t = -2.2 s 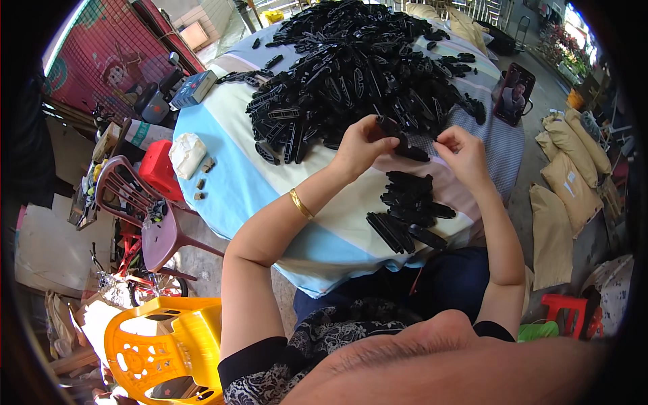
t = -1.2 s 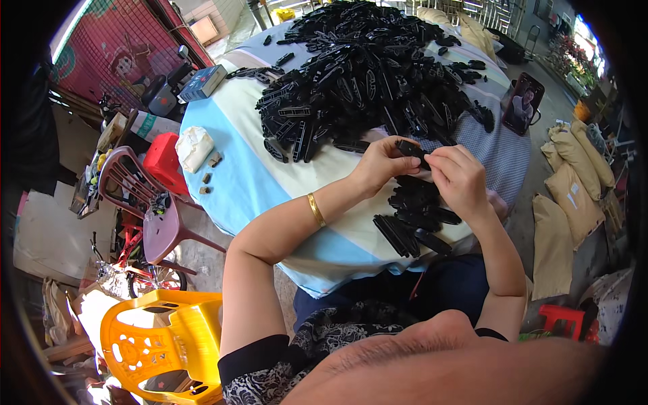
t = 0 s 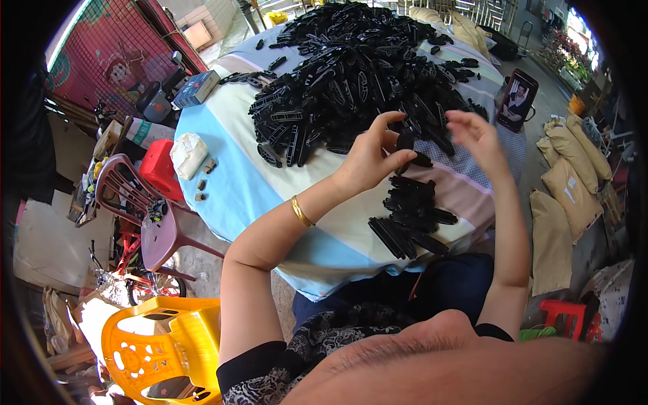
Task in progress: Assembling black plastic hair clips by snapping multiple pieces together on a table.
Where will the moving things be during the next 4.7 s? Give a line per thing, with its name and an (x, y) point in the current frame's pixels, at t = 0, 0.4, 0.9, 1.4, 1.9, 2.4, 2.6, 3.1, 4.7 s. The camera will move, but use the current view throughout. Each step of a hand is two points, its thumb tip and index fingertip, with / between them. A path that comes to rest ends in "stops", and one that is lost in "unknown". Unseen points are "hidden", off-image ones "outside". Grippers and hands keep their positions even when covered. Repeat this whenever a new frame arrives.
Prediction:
black plastic hair clip: (404, 148) (382, 202) (382, 202) (382, 202) (382, 202) (382, 202) (382, 202) (382, 202) hidden
black plastic hair clip: (419, 159) (419, 159) (412, 165) (413, 164) (417, 163) (407, 156) (408, 156) (415, 163) (376, 207)
left hand: (408, 157)/(406, 127) (413, 175)/(408, 169) (401, 171)/(406, 159) (406, 170)/(403, 154) (404, 173)/(406, 154) (408, 167)/(408, 151) (408, 164)/(408, 150) (410, 169)/(411, 152) (406, 153)/(417, 157)
right hand: (453, 130)/(449, 117) (463, 99)/(461, 93) (450, 132)/(445, 125) (453, 151)/(449, 138) (432, 146)/(431, 137) (420, 158)/(425, 153) (420, 160)/(425, 155) (422, 179)/(421, 158) (432, 162)/(431, 159)

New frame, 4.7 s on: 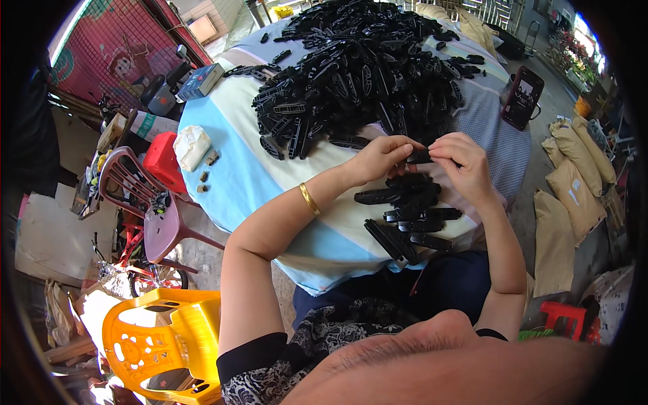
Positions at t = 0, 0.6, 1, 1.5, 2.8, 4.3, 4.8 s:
black plastic hair clip: (418, 157) (413, 154) (425, 160) (409, 177) (406, 187) hidden hidden
black plastic hair clip: hidden hidden hidden hidden (409, 153) (410, 187) (410, 187)
left hand: (409, 146)/(420, 150) (416, 160)/(417, 151) (415, 168)/(423, 149) (406, 173)/(405, 164) (411, 165)/(412, 148) (417, 176)/(418, 165) (409, 147)/(408, 134)
right hand: (435, 156)/(434, 152) (432, 163)/(429, 153) (427, 170)/(429, 148) (467, 164)/(470, 139) (425, 156)/(425, 145) (449, 154)/(452, 135) (436, 152)/(437, 141)

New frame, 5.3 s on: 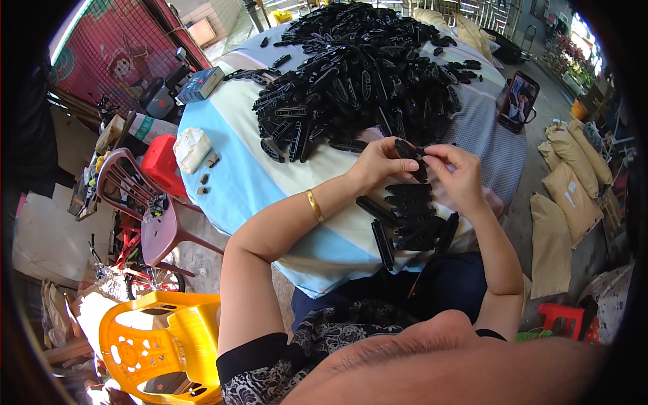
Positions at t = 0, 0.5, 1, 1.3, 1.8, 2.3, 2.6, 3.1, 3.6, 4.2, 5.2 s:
black plastic hair clip: (411, 159) (408, 151) (406, 170) (405, 172) (416, 164) (410, 189) (410, 189) (410, 189) (410, 189) (410, 189) hidden
black plastic hair clip: hidden hidden hidden hidden hidden hidden (411, 147) (415, 154) (418, 154) (408, 168) (412, 195)
left hand: (414, 166)/(414, 153) (410, 156)/(413, 141) (407, 147)/(413, 165) (411, 163)/(417, 167) (410, 180)/(419, 159) (400, 155)/(418, 140) (398, 158)/(413, 143) (417, 159)/(417, 144) (411, 144)/(420, 139) (415, 156)/(418, 162) (413, 188)/(407, 186)
right hand: (429, 157)/(430, 151) (426, 161)/(425, 155) (426, 170)/(419, 164) (425, 173)/(419, 165) (418, 173)/(421, 152) (431, 159)/(423, 153) (431, 163)/(425, 154) (430, 159)/(430, 153) (433, 157)/(433, 151) (433, 172)/(428, 164) (453, 151)/(455, 147)

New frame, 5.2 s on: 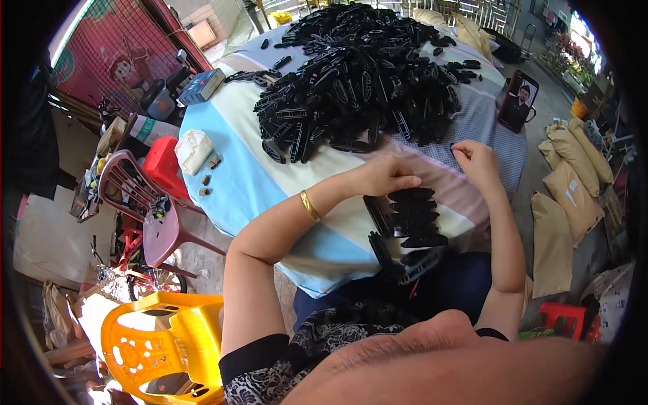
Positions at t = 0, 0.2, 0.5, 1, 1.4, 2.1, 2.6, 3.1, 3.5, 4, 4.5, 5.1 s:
black plastic hair clip: hidden hidden hidden (398, 115) (387, 127) (377, 131) (393, 137) (404, 188) stops
left hand: (413, 188)/(408, 186) (412, 177)/(415, 168) (403, 139)/(411, 129) (394, 120)/(398, 111) (387, 136)/(388, 121) (385, 135)/(381, 123) (393, 145)/(391, 119) (386, 177)/(385, 160) (381, 152)/(385, 137) (387, 141)/(385, 129) (386, 138)/(379, 128) (392, 148)/(382, 118)
right hand: (453, 151)/(455, 147) (451, 148)/(454, 143) (434, 141)/(437, 133) (413, 105)/(417, 104) (399, 131)/(403, 125) (401, 143)/(396, 134) (400, 148)/(394, 134) (422, 153)/(419, 140) (406, 137)/(411, 125) (404, 137)/(405, 131) (405, 145)/(403, 139) (400, 147)/(395, 137)

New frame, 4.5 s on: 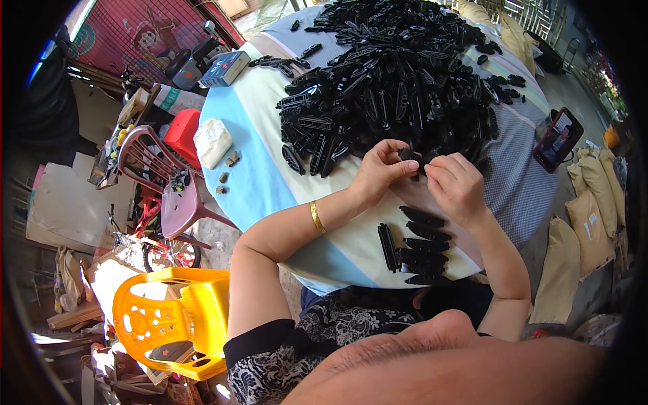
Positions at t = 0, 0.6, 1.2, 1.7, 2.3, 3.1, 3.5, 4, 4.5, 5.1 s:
black plastic hair clip: (413, 160) (414, 163) (420, 226) (420, 226) (420, 226) (420, 226) (420, 226) hidden hidden hidden
black plastic hair clip: hidden hidden (419, 167) (423, 166) (420, 159) (421, 170) (431, 203) (430, 217) stops
left hand: (413, 164)/(408, 148) (417, 177)/(412, 144) (404, 173)/(420, 160) (417, 166)/(420, 148) (411, 152)/(417, 140) (414, 183)/(421, 165) (419, 214)/(429, 198) (441, 151)/(455, 140) (421, 154)/(423, 142) (423, 158)/(424, 153)
right hand: (431, 176)/(431, 171) (426, 176)/(422, 162) (487, 136)/(489, 128) (453, 149)/(454, 143) (440, 162)/(440, 157) (426, 181)/(428, 159) (475, 128)/(470, 121) (489, 136)/(488, 126) (451, 151)/(447, 140) (448, 158)/(446, 153)

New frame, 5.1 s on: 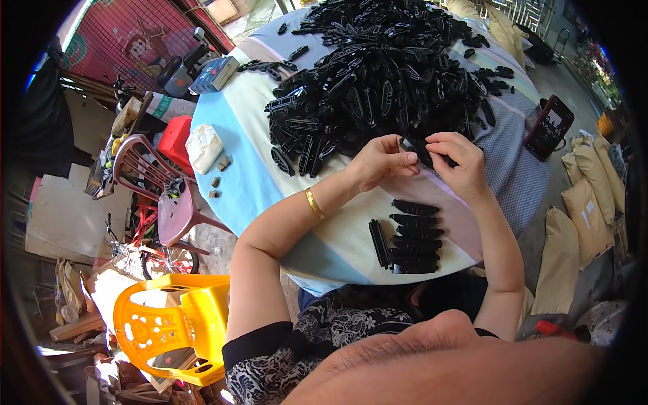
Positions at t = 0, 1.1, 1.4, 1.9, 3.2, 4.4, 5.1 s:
black plastic hair clip: (418, 152) (405, 166) (415, 157) (418, 185) (417, 208) stops
black plastic hair clip: hidden hidden hidden hidden (424, 154) (405, 171) (414, 156)
left hand: (411, 154)/(411, 149) (410, 145)/(412, 161) (409, 169)/(414, 158) (409, 194)/(427, 178) (408, 144)/(414, 138) (412, 146)/(415, 164) (410, 170)/(414, 162)
right hand: (435, 152)/(433, 147) (431, 168)/(424, 164) (419, 163)/(421, 144) (441, 139)/(440, 136) (432, 149)/(435, 134) (426, 170)/(418, 165) (427, 170)/(423, 160)

